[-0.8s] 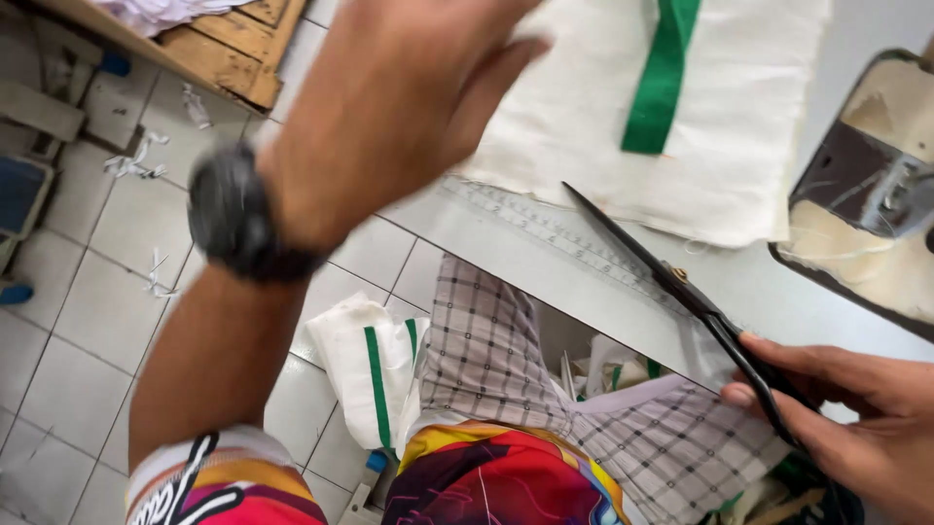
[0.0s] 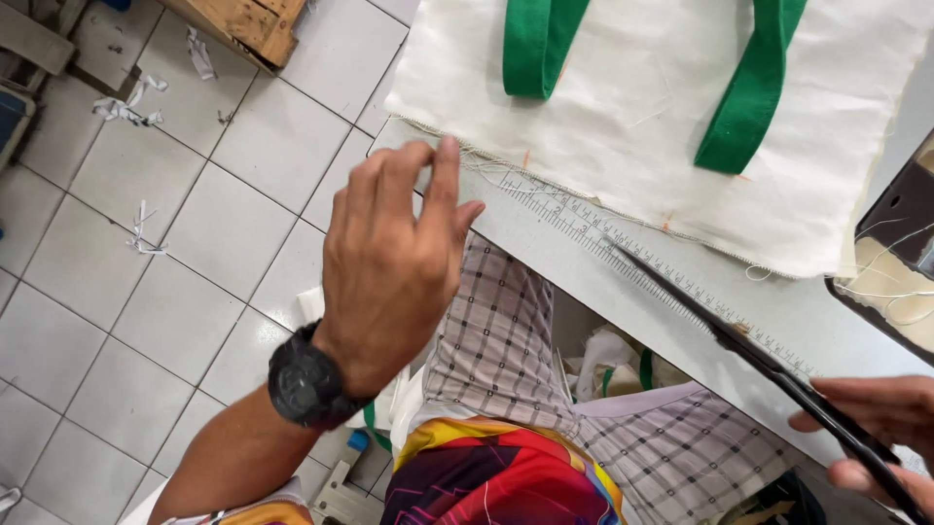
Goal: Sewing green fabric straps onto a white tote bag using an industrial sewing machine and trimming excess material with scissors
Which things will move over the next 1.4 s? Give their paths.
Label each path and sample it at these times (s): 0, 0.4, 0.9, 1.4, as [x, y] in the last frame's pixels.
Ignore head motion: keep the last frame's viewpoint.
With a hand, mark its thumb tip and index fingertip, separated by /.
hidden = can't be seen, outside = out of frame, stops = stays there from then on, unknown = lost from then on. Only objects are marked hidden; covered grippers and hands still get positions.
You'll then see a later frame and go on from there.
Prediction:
black scissors: [759, 357] [712, 278] [656, 233] [644, 225]
left hand: [486, 203]/[452, 143] [474, 179]/[452, 151] [453, 159]/[445, 163] [447, 174]/[422, 162]
right hand: [824, 471]/[816, 382] [792, 355]/[756, 295] [724, 291]/[701, 243] [716, 280]/[689, 236]

